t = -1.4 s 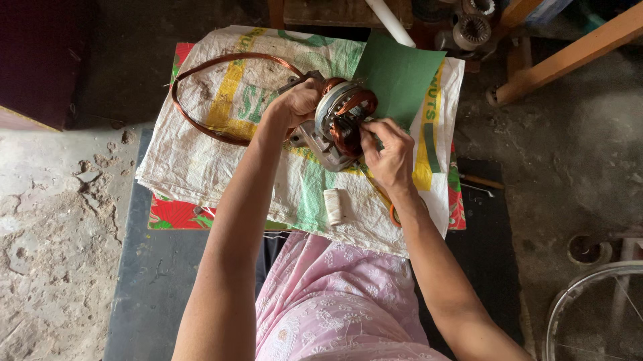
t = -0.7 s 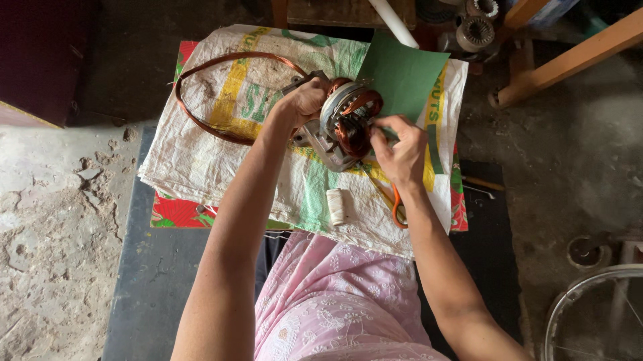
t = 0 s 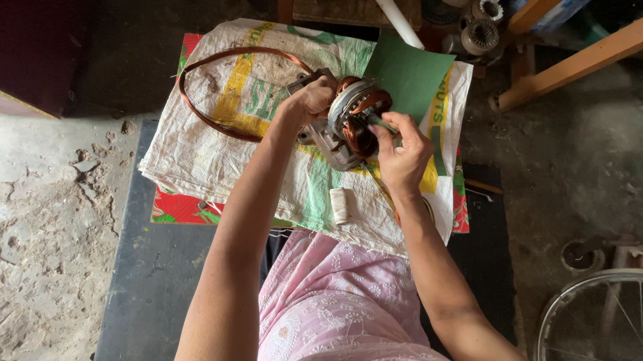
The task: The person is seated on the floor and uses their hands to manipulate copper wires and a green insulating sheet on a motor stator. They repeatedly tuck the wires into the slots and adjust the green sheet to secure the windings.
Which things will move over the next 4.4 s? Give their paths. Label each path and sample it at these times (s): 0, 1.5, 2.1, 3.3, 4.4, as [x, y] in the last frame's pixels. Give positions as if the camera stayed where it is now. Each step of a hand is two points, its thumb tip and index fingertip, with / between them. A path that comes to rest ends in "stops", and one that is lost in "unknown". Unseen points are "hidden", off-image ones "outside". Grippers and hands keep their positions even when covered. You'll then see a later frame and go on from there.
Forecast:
left hand: [347, 103]/[352, 101] [352, 98]/[357, 94] [350, 98]/[354, 96] [348, 89]/[355, 100] [352, 102]/[355, 98]
right hand: [375, 123]/[386, 113] [376, 125]/[381, 123] [390, 131]/[391, 117] [349, 160]/[367, 123] [351, 166]/[373, 118]

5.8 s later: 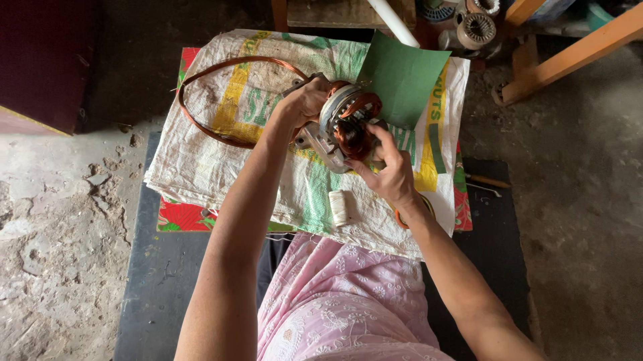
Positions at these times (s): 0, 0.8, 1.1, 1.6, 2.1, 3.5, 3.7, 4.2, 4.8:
left hand: [351, 101]/[353, 94] [350, 102]/[351, 97] [348, 98]/[346, 96] [347, 101]/[351, 94] [349, 102]/[339, 92] [349, 102]/[352, 93] [350, 103]/[348, 95] [349, 104]/[344, 87] [348, 106]/[343, 86]

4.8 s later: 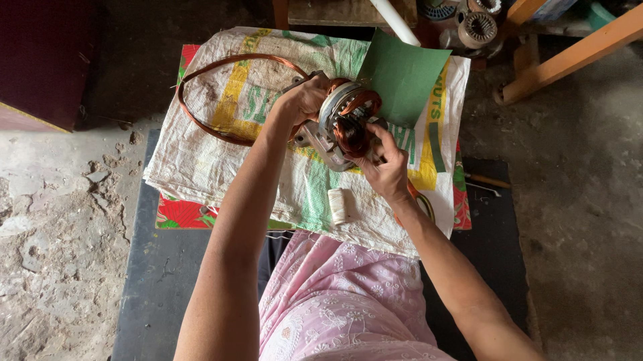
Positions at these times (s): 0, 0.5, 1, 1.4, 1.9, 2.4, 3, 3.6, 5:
left hand: [346, 105]/[341, 85] [346, 102]/[342, 91] [345, 99]/[342, 95] [343, 102]/[341, 93] [340, 99]/[342, 90] [339, 100]/[343, 93] [336, 112]/[339, 97] [341, 109]/[345, 96] [341, 105]/[340, 90]
right hand: [350, 151]/[367, 122] [351, 154]/[366, 124] [375, 143]/[367, 127] [372, 134]/[360, 127] [368, 132]/[366, 127] [368, 135]/[368, 128] [369, 135]/[365, 128] [369, 147]/[361, 122] [362, 151]/[367, 121]

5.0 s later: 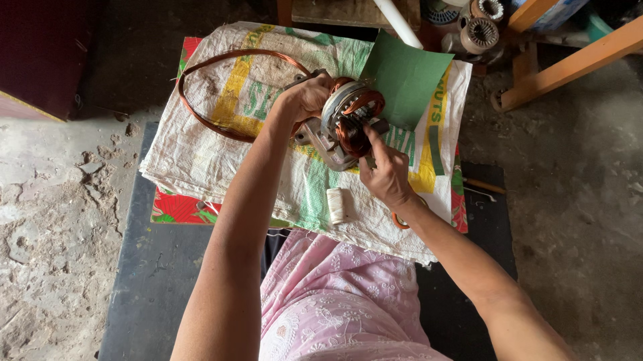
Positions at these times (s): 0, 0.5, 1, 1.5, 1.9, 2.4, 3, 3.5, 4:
small green insulating paper strip: hidden hidden [399, 131] [401, 115] [397, 125] [398, 124] [399, 126] [399, 131] [401, 142]
left hand: [344, 106]/[343, 91] [344, 107]/[346, 92] [347, 105]/[353, 102] [344, 102]/[348, 101] [341, 98]/[346, 99] [305, 127]/[310, 94] [367, 159]/[329, 106] [364, 159]/[336, 107] [348, 174]/[320, 143]
right hand: [364, 154]/[371, 124] [361, 152]/[372, 126] [394, 140]/[394, 122] [389, 104]/[380, 98] [382, 119]/[380, 124] [382, 119]/[381, 125] [384, 122]/[381, 122] [383, 126]/[382, 129] [396, 145]/[410, 125]

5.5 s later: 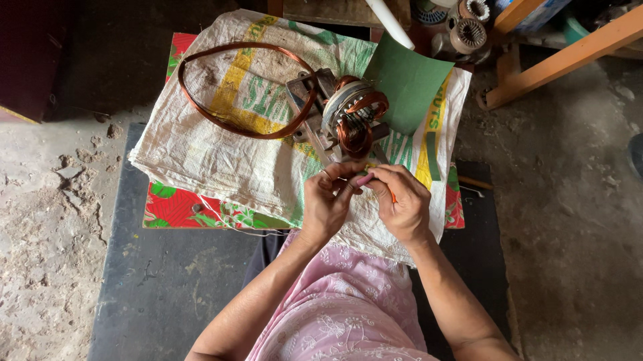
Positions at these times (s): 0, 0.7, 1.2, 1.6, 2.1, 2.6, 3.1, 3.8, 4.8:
small green insulating paper strip: [362, 178] [384, 134] [376, 129] stops
left hand: [363, 179]/[364, 167] [325, 92]/[323, 82] [344, 94]/[350, 91] [342, 90]/[353, 93] [323, 85]/[343, 83] [341, 95]/[352, 89] [354, 99]/[367, 91] [355, 103]/[362, 96] [356, 104]/[358, 99]
right hand: [372, 180]/[374, 167] [386, 140]/[391, 134] [377, 139]/[382, 134] stops

